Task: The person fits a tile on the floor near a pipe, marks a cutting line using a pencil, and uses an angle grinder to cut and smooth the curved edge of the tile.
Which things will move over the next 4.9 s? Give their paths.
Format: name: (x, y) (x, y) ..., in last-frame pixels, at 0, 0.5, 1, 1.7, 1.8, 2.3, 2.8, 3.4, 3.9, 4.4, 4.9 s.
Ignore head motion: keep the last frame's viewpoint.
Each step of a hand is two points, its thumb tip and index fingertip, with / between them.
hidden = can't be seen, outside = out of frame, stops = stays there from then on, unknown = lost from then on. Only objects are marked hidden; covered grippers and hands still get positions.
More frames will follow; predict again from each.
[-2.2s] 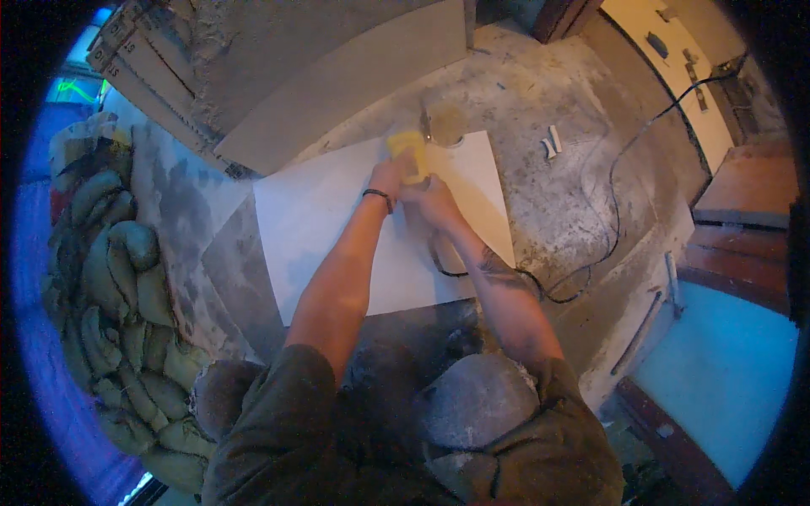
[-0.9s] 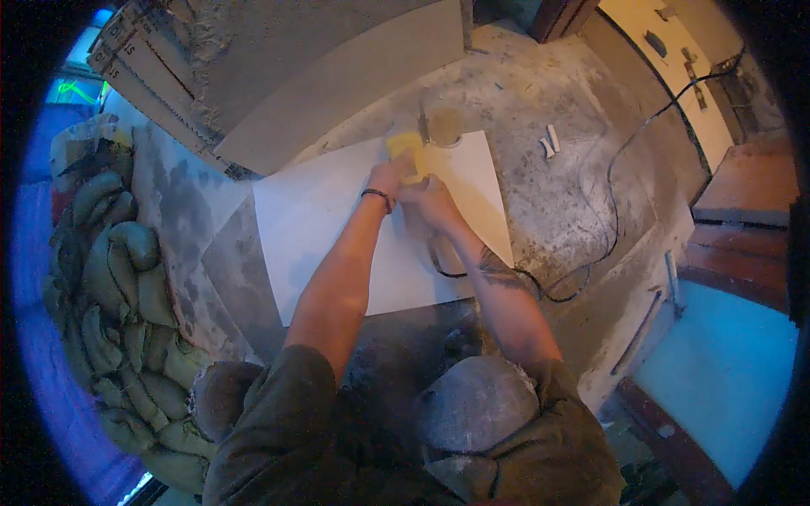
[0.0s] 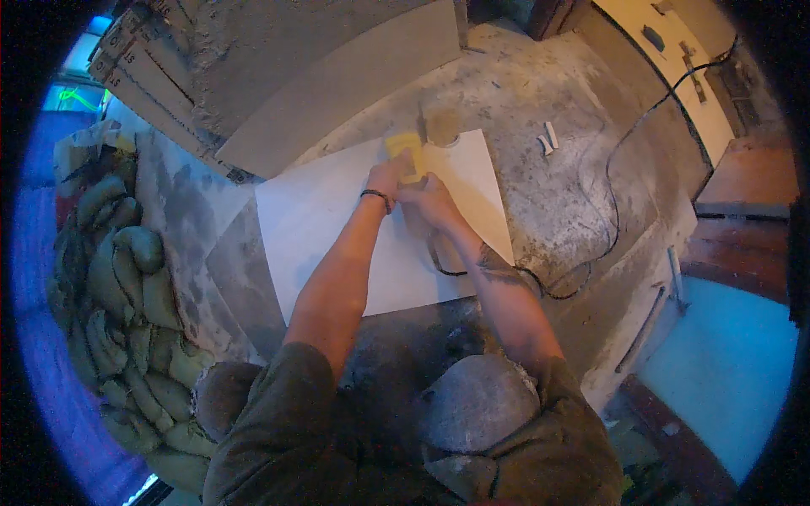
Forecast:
yellow corded angle grinder: (408, 164) (398, 144) (525, 100) (406, 102) (391, 111) (363, 127) (379, 125) stops
left hand: (386, 154)/(387, 151) (398, 125)/(405, 134) (288, 228)/(271, 222) (273, 267)/(267, 254) (257, 237)/(259, 224) (368, 133)/(371, 138) (376, 125)/(381, 130) stops
right hand: (378, 194)/(389, 173) (374, 180)/(401, 158) (510, 133)/(519, 123) (379, 131)/(400, 124) (346, 140)/(379, 133) (331, 145)/(362, 154) (343, 128)/(372, 137) stops

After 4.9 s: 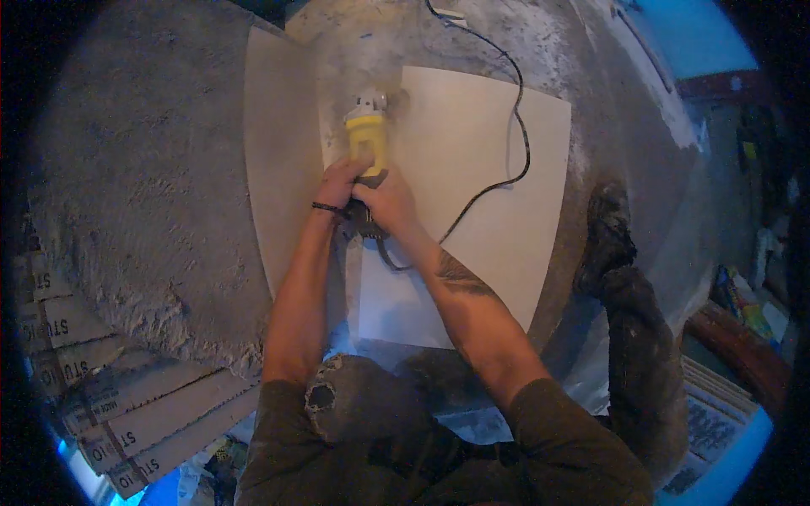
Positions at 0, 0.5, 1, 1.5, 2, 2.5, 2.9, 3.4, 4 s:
yellow corded angle grinder: (368, 152) (356, 154) (488, 18) (496, 47) (510, 44) (514, 33) (548, 10) outside hidden
large white tile with curved notch: (443, 205) (443, 205) (443, 205) (481, 214) (472, 205) (474, 205) (474, 199) (505, 219) (344, 224)
left hand: (368, 156)/(372, 157) (362, 162)/(365, 161) (370, 177)/(351, 166) (425, 189)/(388, 191) (421, 174)/(382, 192) (423, 175)/(380, 192) (425, 177)/(383, 181) (472, 229)/(438, 243) (296, 229)/(262, 260)
right hand: (352, 190)/(380, 169) (354, 195)/(382, 167) (520, 78)/(490, 40) (554, 74)/(516, 71) (569, 54)/(522, 81) (565, 47)/(508, 72) (618, 39)/(539, 45) (629, 22)/outside unknown

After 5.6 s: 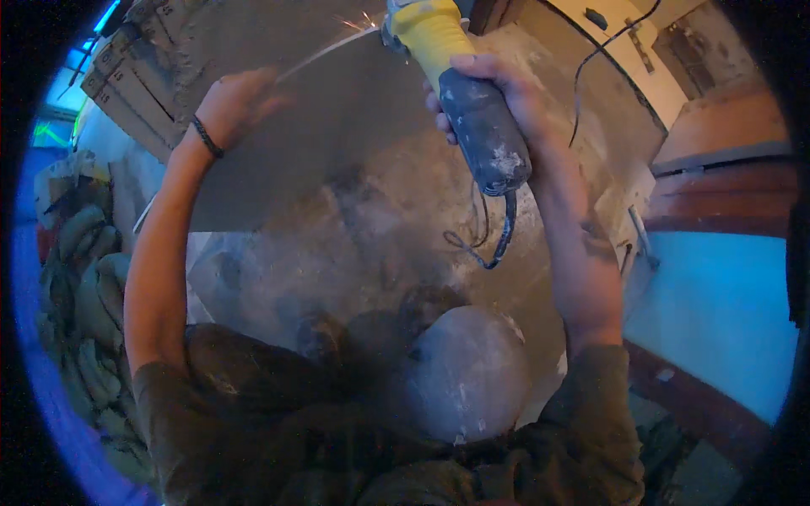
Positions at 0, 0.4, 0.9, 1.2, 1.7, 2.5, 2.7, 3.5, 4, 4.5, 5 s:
right hand: (465, 60)/(436, 82) (473, 50)/(443, 73) (464, 57)/(437, 79) (456, 55)/(430, 77) (453, 53)/(427, 78) (464, 48)/(439, 71) (456, 45)/(433, 69) (466, 43)/(433, 73) (456, 38)/(432, 72) (452, 54)/(435, 80) (454, 58)/(433, 80)

